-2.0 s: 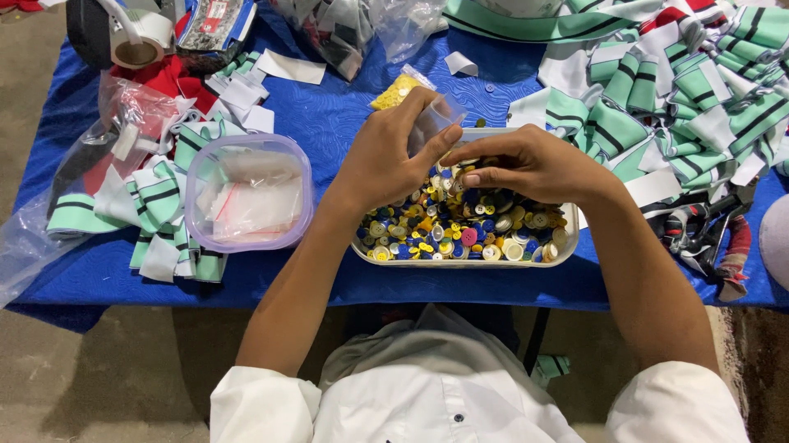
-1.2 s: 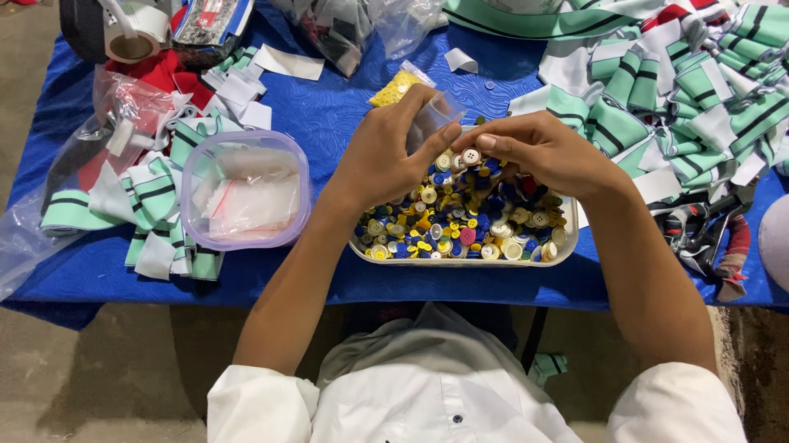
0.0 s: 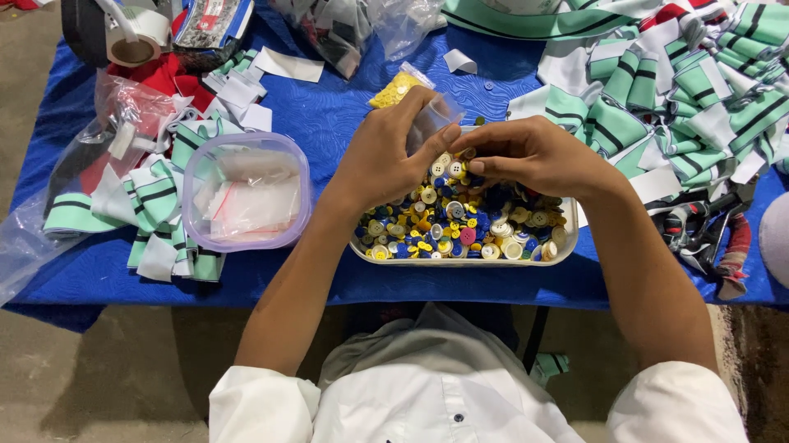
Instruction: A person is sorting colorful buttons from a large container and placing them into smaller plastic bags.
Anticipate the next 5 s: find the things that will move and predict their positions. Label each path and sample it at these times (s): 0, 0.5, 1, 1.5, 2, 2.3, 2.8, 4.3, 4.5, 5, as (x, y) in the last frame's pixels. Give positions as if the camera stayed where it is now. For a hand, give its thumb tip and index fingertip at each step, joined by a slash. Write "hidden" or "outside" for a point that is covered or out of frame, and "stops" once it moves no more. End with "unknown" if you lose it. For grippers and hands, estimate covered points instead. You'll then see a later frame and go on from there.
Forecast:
small clear zip bag: (433, 122) (431, 121) (432, 123) (432, 124) (435, 128) (439, 139) (446, 157) (444, 149) (445, 151) (444, 144)
left hand: (458, 131)/(446, 116) (457, 132)/(444, 117) (457, 132)/(447, 118) (456, 132)/(444, 119) (460, 137)/(448, 120) (464, 151)/(451, 129) (468, 176)/(463, 148) (468, 167)/(453, 138) (467, 171)/(459, 135) (466, 173)/(470, 103)
right hand: (474, 162)/(451, 144) (482, 151)/(456, 141) (489, 145)/(467, 140) (481, 143)/(461, 144) (479, 143)/(469, 127) (487, 132)/(492, 133) (479, 142)/(468, 143) (489, 132)/(478, 123) (486, 136)/(477, 123) (482, 144)/(472, 136)

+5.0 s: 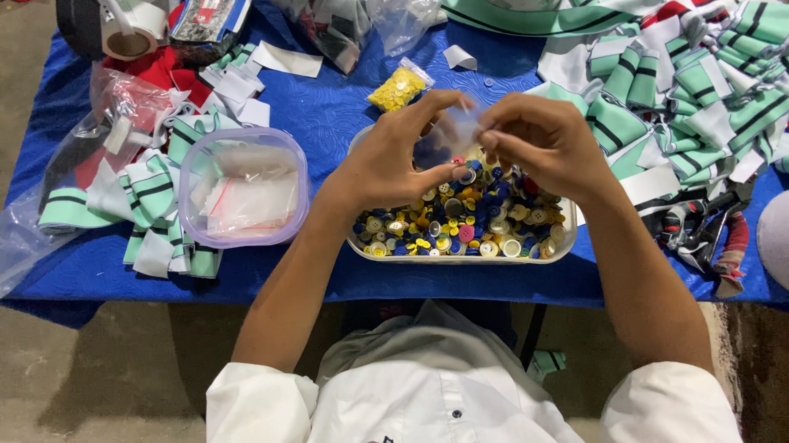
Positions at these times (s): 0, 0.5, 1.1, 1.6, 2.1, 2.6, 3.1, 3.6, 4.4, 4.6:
small clear zip bag: (446, 139) (464, 119) (455, 129) (461, 129) (465, 121) (463, 122) (447, 131) (438, 125) (438, 137) (443, 141)
left hand: (468, 169)/(474, 97) (455, 151)/(459, 127) (467, 168)/(458, 129) (468, 171)/(465, 129) (464, 172)/(472, 120) (465, 170)/(467, 122) (467, 163)/(466, 98) (466, 143)/(462, 94) (458, 150)/(454, 100) (468, 153)/(449, 117)
right hand: (484, 139)/(474, 131) (500, 127)/(491, 113) (496, 134)/(487, 118) (499, 127)/(494, 111) (507, 120)/(503, 106) (498, 126)/(495, 116) (487, 137)/(479, 124) (506, 118)/(506, 84) (468, 177)/(459, 164) (476, 157)/(473, 150)

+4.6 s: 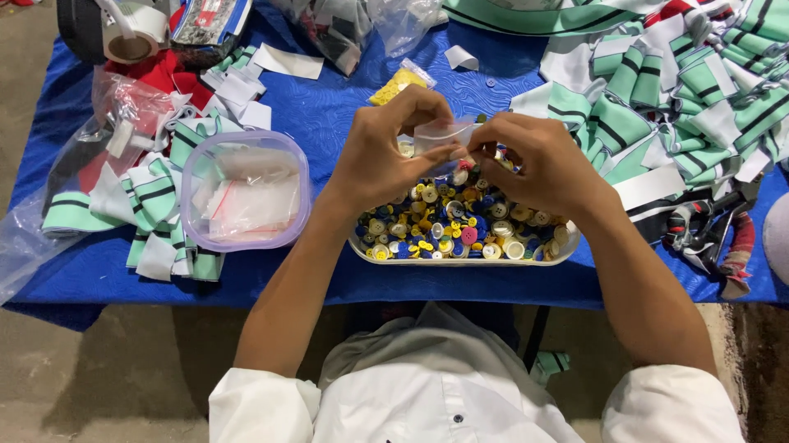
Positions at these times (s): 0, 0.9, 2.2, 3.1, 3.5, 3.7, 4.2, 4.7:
small clear zip bag: (441, 143) (453, 143) (447, 134) (446, 125) (451, 130) (457, 138) (446, 128) (443, 125)
blue button: hidden hidden hidden hidden (487, 137) (496, 123) hidden hidden
left hand: (467, 154)/(448, 119) (458, 166)/(481, 111) (473, 156)/(475, 108) (466, 133)/(467, 113) (471, 143)/(464, 114) (475, 152)/(459, 120) (469, 139)/(460, 119) (469, 137)/(451, 120)
right hand: (476, 158)/(473, 151) (485, 140)/(480, 130) (496, 138)/(486, 132) (485, 151)/(470, 140) (495, 136)/(481, 128) (503, 125)/(497, 108) (484, 145)/(476, 145) (473, 205)/(454, 189)

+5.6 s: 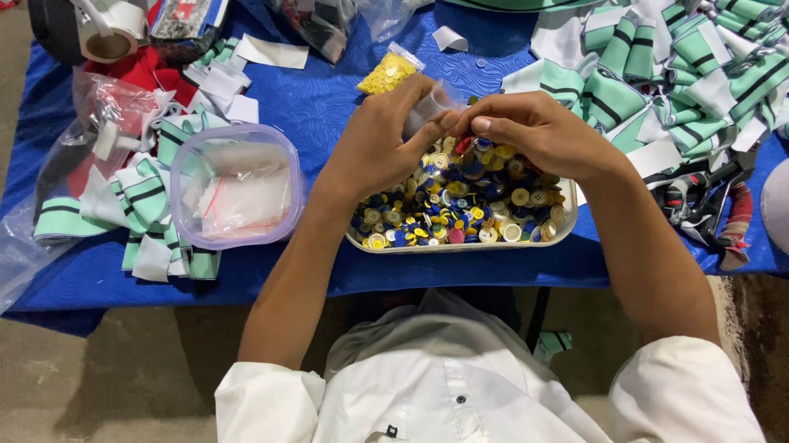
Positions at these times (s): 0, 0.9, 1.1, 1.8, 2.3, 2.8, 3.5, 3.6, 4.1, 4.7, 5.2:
small clear zip bag: (430, 110) (428, 112) (430, 111) (439, 129) (428, 114) (430, 97) (433, 101) (431, 103) (429, 105) (430, 109) (436, 133)
blue button: hidden hidden hidden hidden hidden hidden hidden hidden hidden (469, 146) (471, 127)
left hand: (456, 121)/(436, 109) (455, 120)/(439, 111) (453, 121)/(437, 108) (461, 146)/(444, 125) (447, 121)/(445, 104) (452, 131)/(434, 70) (462, 127)/(448, 84) (458, 120)/(442, 95) (452, 117)/(436, 102) (454, 122)/(437, 105) (462, 148)/(443, 143)
right hand: (474, 123)/(451, 132) (468, 139)/(447, 117) (469, 130)/(462, 120) (476, 120)/(467, 98) (474, 105)/(468, 92) (471, 144)/(456, 137) (476, 170)/(442, 150) (478, 175)/(443, 157) (473, 153)/(454, 145) (473, 144)/(458, 135) (479, 125)/(475, 112)

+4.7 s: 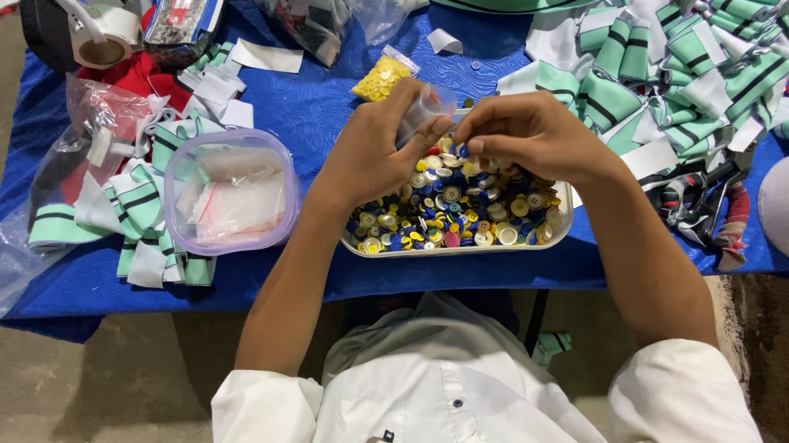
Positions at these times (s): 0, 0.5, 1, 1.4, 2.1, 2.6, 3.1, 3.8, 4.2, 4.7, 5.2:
small clear zip bag: (425, 114) (432, 138) (434, 138) (422, 119) (420, 105) (420, 94) (419, 99) (414, 109) (428, 128) (428, 125) (438, 118)
blue button: (465, 150) (467, 132) hidden hidden hidden hidden hidden hidden hidden hidden hidden
blue button: hidden hidden hidden hidden hidden hidden hidden (450, 141) (466, 113) (471, 106) (477, 99)
left hand: (449, 127)/(432, 110) (458, 152)/(438, 148) (458, 153)/(439, 149) (446, 131)/(434, 115) (446, 129)/(436, 94) (441, 126)/(429, 62) (427, 128)/(431, 65) (440, 119)/(418, 107) (454, 142)/(434, 132) (456, 140)/(444, 119) (449, 158)/(444, 92)
right hand: (469, 149)/(454, 140) (474, 129)/(471, 116) (474, 120)/(470, 107) (469, 145)/(444, 134) (447, 225)/(426, 191) (459, 152)/(437, 154) (455, 157)/(444, 157) (458, 145)/(440, 137) (473, 119)/(475, 109) (477, 110)/(474, 107) (478, 111)/(475, 95)

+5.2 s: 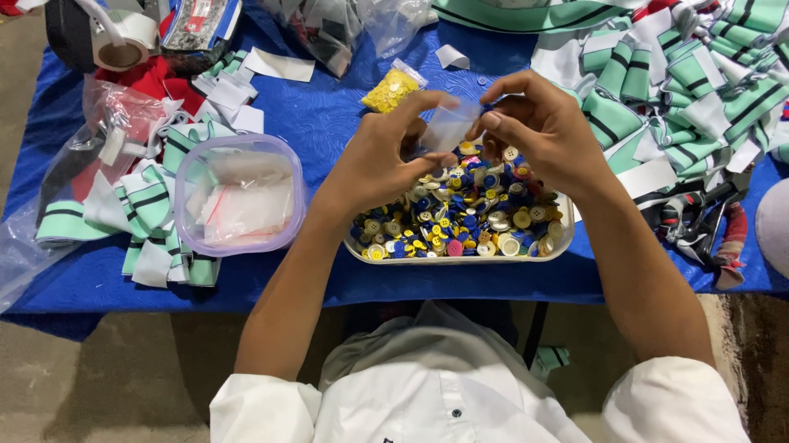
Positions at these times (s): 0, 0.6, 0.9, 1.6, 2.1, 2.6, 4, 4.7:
small clear zip bag: (448, 127) (440, 144) (443, 146) (451, 128) (453, 127) (455, 123) (457, 130) (444, 133)
left hand: (457, 166)/(454, 102) (462, 160)/(452, 148) (464, 169)/(457, 143) (449, 169)/(457, 109) (456, 171)/(449, 135) (457, 173)/(454, 124) (458, 176)/(455, 136) (470, 162)/(447, 117)
right hand: (486, 121)/(484, 106) (477, 135)/(470, 127) (480, 130)/(471, 124) (482, 129)/(475, 118) (488, 122)/(477, 113) (489, 121)/(478, 109) (488, 120)/(485, 112) (478, 148)/(469, 134)

